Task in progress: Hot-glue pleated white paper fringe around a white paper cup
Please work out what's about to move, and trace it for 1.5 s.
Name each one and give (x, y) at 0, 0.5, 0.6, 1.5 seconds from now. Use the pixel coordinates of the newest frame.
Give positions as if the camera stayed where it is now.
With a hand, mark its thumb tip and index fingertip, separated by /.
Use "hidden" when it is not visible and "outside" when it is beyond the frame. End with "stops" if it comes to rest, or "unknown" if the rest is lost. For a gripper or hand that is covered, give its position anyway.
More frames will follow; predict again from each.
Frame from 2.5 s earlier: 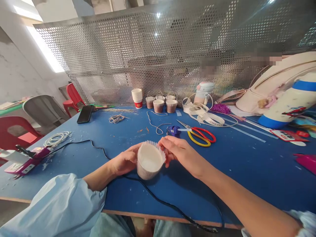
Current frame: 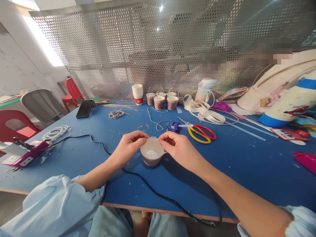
left hand: (147, 139)/(150, 141) (143, 135)/(150, 140) (144, 135)/(150, 141) (153, 146)/(160, 148)
right hand: (160, 141)/(159, 144) (183, 136)/(183, 146) (184, 138)/(186, 149) (173, 138)/(175, 135)

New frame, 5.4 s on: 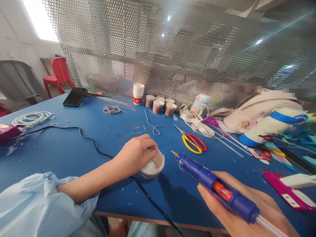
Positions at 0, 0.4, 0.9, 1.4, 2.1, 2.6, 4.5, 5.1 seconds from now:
blue hot glue gun: (215, 185) (195, 148) (179, 138) (179, 141) stops
left hand: (153, 149)/(156, 152) (149, 148)/(152, 153) (150, 153)/(157, 147) (155, 142)/(155, 147) (156, 144)/(157, 153) (150, 137)/(150, 144) unknown
right hand: (208, 189)/(201, 180) (189, 154)/(192, 161) (173, 141)/(175, 147) (188, 155)/(190, 156) (171, 157)/(167, 161) (172, 154)/(157, 150) (163, 143)/(164, 151) (161, 154)/(162, 162)

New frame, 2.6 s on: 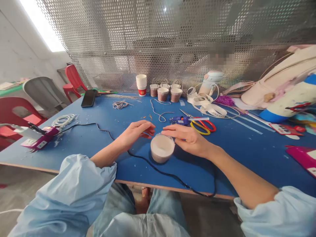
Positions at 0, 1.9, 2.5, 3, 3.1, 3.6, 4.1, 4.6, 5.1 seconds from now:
right hand: (176, 136)/(161, 134) (167, 127)/(169, 135) (164, 137)/(168, 144) (164, 138)/(165, 147) (163, 138)/(166, 147) (166, 137)/(164, 143) (173, 130)/(168, 130) (215, 134)/(197, 140) (204, 173)/(199, 146)

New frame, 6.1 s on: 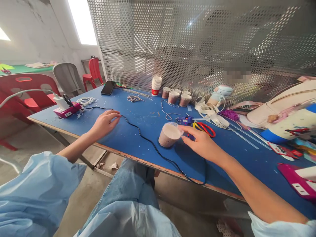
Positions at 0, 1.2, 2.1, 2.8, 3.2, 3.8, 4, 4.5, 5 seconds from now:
paper cup with white pleated fringe: (169, 135) (170, 135) (172, 133) (171, 136) (172, 135) (164, 124) (164, 117) (161, 126) (162, 127)
left hand: (119, 118)/(122, 118) (167, 137)/(165, 140) (166, 142)/(168, 143) (168, 127)/(174, 127) (166, 133)/(175, 132) (166, 133)/(167, 114) (165, 127)/(163, 107) (162, 129)/(169, 117) (159, 123)/(159, 124)
right hand: (182, 136)/(176, 127) (178, 139)/(175, 143) (177, 146)/(172, 145) (177, 126)/(174, 126) (184, 139)/(176, 136) (184, 119)/(175, 112) (169, 120)/(166, 114) (166, 125)/(165, 128) (169, 128)/(166, 123)

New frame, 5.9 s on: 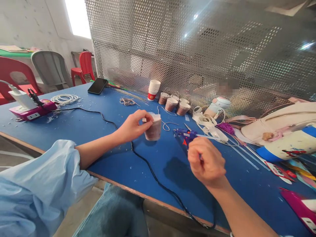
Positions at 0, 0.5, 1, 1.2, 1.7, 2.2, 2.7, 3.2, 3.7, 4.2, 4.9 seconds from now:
paper cup with white pleated fringe: (153, 127) (146, 121) (153, 132) (156, 133) (159, 133) stops
left hand: (150, 123)/(151, 123) (143, 116)/(145, 116) (153, 132)/(154, 135) (155, 139)/(156, 143) (154, 136)/(156, 139) (156, 137)/(154, 137) (157, 137)/(160, 135) (153, 136)/(160, 132) (155, 130)/(154, 122) (143, 123)/(148, 115) (162, 128)/(165, 128)

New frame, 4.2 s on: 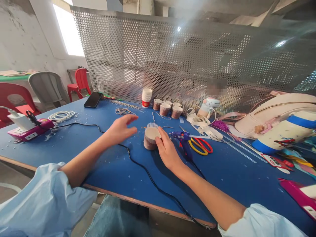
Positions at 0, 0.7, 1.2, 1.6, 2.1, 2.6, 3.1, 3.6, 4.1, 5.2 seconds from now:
left hand: (138, 131)/(142, 122) (156, 133)/(160, 133) (159, 141)/(159, 129) (157, 143)/(157, 126) (157, 143)/(150, 126) (159, 147)/(155, 135) (151, 120)/(155, 117) (159, 139)/(156, 129) (157, 143)/(153, 128) (151, 153)/(155, 136)
right hand: (156, 137)/(156, 126) (156, 137)/(156, 126) (160, 137)/(158, 128) (154, 136)/(152, 123) (150, 136)/(154, 127) (149, 138)/(153, 132) (146, 142)/(151, 133) (148, 148)/(148, 137) (157, 145)/(152, 126) (156, 155)/(152, 139)

